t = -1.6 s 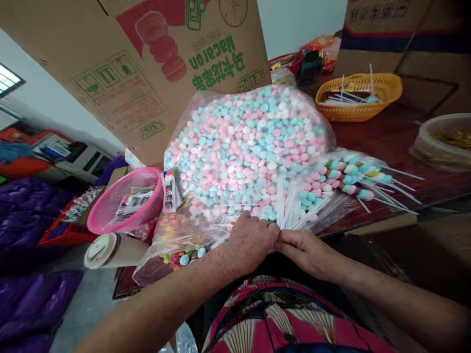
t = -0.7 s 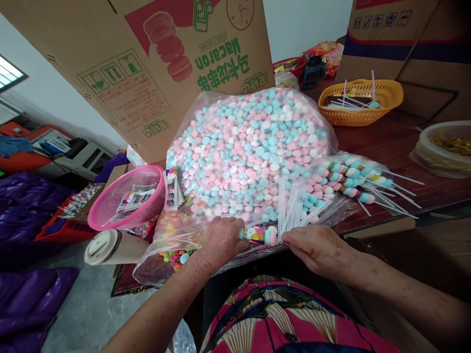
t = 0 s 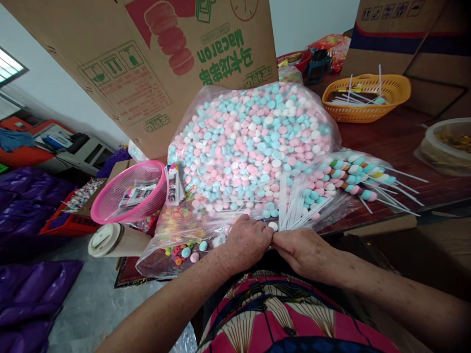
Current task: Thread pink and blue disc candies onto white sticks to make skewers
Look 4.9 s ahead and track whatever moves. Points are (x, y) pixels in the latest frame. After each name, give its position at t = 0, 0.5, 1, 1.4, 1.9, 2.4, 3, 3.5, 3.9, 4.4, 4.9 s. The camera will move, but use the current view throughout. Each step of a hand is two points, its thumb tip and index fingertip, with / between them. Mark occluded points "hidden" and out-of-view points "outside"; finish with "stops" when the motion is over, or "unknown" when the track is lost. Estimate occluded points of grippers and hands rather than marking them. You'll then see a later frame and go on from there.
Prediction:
left hand: (267, 241)/(265, 240) (256, 245)/(251, 235) (266, 248)/(252, 231) (271, 247)/(264, 237) (257, 249)/(261, 233) (263, 251)/(266, 236) (256, 240)/(250, 221) (267, 259)/(263, 246) (269, 243)/(267, 227) (262, 252)/(257, 225) (252, 246)/(250, 236)
right hand: (278, 246)/(280, 254) (287, 241)/(286, 249) (281, 241)/(287, 255) (278, 246)/(272, 246) (276, 238)/(278, 245) (277, 227)/(290, 238) (278, 224)/(294, 232) (285, 230)/(297, 241) (287, 227)/(303, 236) (285, 228)/(303, 239) (274, 239)/(267, 220)

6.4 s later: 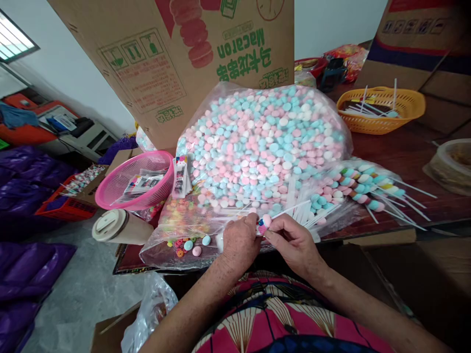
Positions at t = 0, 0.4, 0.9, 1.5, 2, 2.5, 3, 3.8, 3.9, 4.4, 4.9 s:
pastel candy skewer: (263, 225) (256, 226) (258, 226) (257, 227) (260, 230) (267, 226) (264, 231) (259, 233) (259, 233) (256, 234) (242, 245)
clear printed candy wrapper: (261, 227) (256, 228) (256, 228) (256, 229) (259, 231) (266, 227) (263, 231) (259, 233) (259, 233) (256, 234) (242, 245)
left hand: (256, 230)/(255, 225) (263, 233)/(257, 228) (254, 235)/(252, 229) (253, 235)/(252, 231) (260, 237)/(258, 238) (270, 246)/(268, 244) (271, 248)/(267, 237) (270, 231)/(274, 236) (267, 230)/(271, 237) (253, 230)/(257, 237) (238, 247)/(241, 245)
right hand: (266, 230)/(274, 238) (270, 232)/(261, 222) (264, 237)/(263, 242) (264, 239)/(261, 242) (276, 239)/(266, 232) (310, 210)/(291, 201) (298, 229)/(288, 232) (280, 239)/(253, 219) (277, 239)/(250, 216) (261, 225)/(261, 232) (247, 224)/(244, 224)

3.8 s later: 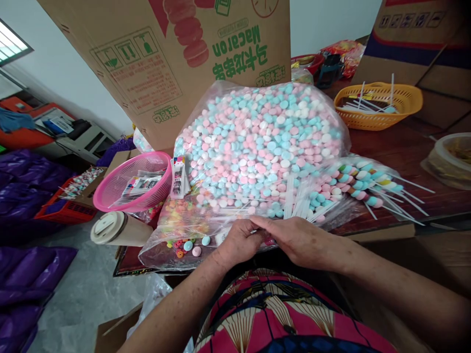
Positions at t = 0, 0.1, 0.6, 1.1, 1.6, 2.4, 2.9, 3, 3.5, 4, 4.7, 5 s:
pastel candy skewer: (258, 232) (258, 232) (255, 234) (241, 244) (226, 278) (210, 301) (221, 288) (214, 285) (195, 287) (208, 280) (210, 282) (212, 281)
clear printed candy wrapper: (258, 232) (257, 232) (255, 234) (241, 244) (226, 278) (210, 301) (203, 294) (201, 293) (195, 287) (208, 280) (210, 282) (212, 281)
large plastic bag of disc candies: (258, 152) (258, 152) (258, 152) (258, 152) (258, 152) (258, 152) (258, 152) (258, 152) (253, 149) (253, 149) (243, 153) (238, 156)
left hand: (268, 230)/(273, 235) (266, 229)/(270, 236) (252, 229)/(256, 236) (236, 247)/(240, 245) (231, 257)/(237, 265) (228, 278)/(225, 290) (213, 285)/(215, 280) (205, 283)/(208, 280) (192, 262)/(196, 264) (206, 254)/(207, 257) (209, 254)/(212, 257) (212, 253)/(214, 257)
right hand: (279, 238)/(251, 219) (276, 238)/(248, 216) (259, 225)/(259, 231) (245, 224)/(242, 224) (231, 254)/(243, 264) (234, 268)/(227, 268) (213, 285)/(229, 288) (206, 272)/(221, 283) (212, 210)/(218, 212) (240, 210)/(241, 216) (241, 208)/(242, 211) (242, 213)/(241, 214)

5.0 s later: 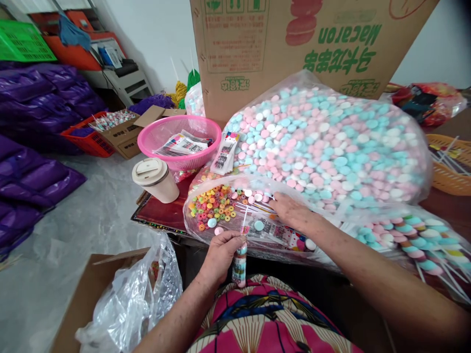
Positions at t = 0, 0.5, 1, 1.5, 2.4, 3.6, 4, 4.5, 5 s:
pastel candy skewer: (240, 265) (239, 258) (245, 255) (252, 259) (255, 263) (261, 262) (288, 224) (257, 220) (313, 210)
clear printed candy wrapper: (240, 265) (239, 258) (245, 253) (252, 257) (255, 263) (261, 260) (291, 215) (258, 221) (313, 210)
gold twist tie: hidden (276, 211) (261, 216) (258, 232) (252, 239) (275, 224) hidden hidden hidden
large plastic bag of disc candies: (318, 152) (330, 155) stops
left hand: (246, 238)/(246, 243) (246, 232)/(245, 236) (249, 231)/(248, 234) (257, 230)/(255, 236) (264, 246)/(264, 256) (275, 231)/(268, 222) (287, 225)/(270, 210) (248, 176)/(279, 199) (304, 217)/(320, 220)
right hand: (276, 211)/(274, 212) (283, 215)/(287, 219) (266, 231)/(270, 239) (264, 235)/(270, 243) (261, 240)/(266, 249) (271, 231)/(277, 242) (301, 220)/(293, 227) (289, 225)/(292, 233) (303, 225)/(298, 222)

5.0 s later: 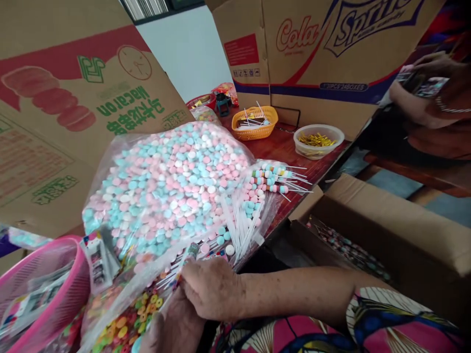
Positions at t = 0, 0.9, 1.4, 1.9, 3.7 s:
small stack of printed wrappers: (99, 261) (99, 261) (99, 261) (95, 274) (100, 276)
left hand: (155, 306)/(188, 271) (135, 307)/(121, 288) (110, 285)/(114, 278) (106, 288)/(112, 281) (117, 291)/(115, 282)

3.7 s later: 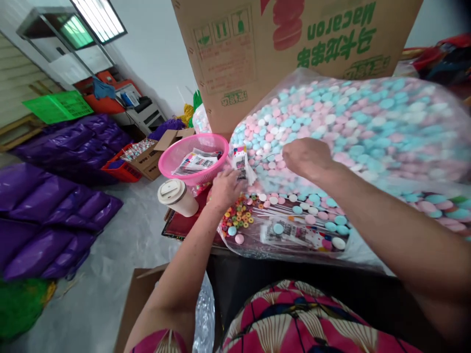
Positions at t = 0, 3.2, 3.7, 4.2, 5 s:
large plastic bag of disc candies: (342, 142) (347, 131) stops
clear printed candy wrapper: hidden (326, 205) (323, 205) (341, 224) (352, 210)
left hand: (243, 183)/(241, 177) (317, 204)/(317, 207) (319, 201)/(322, 200) (347, 220)/(333, 230) (349, 218)/(340, 224)

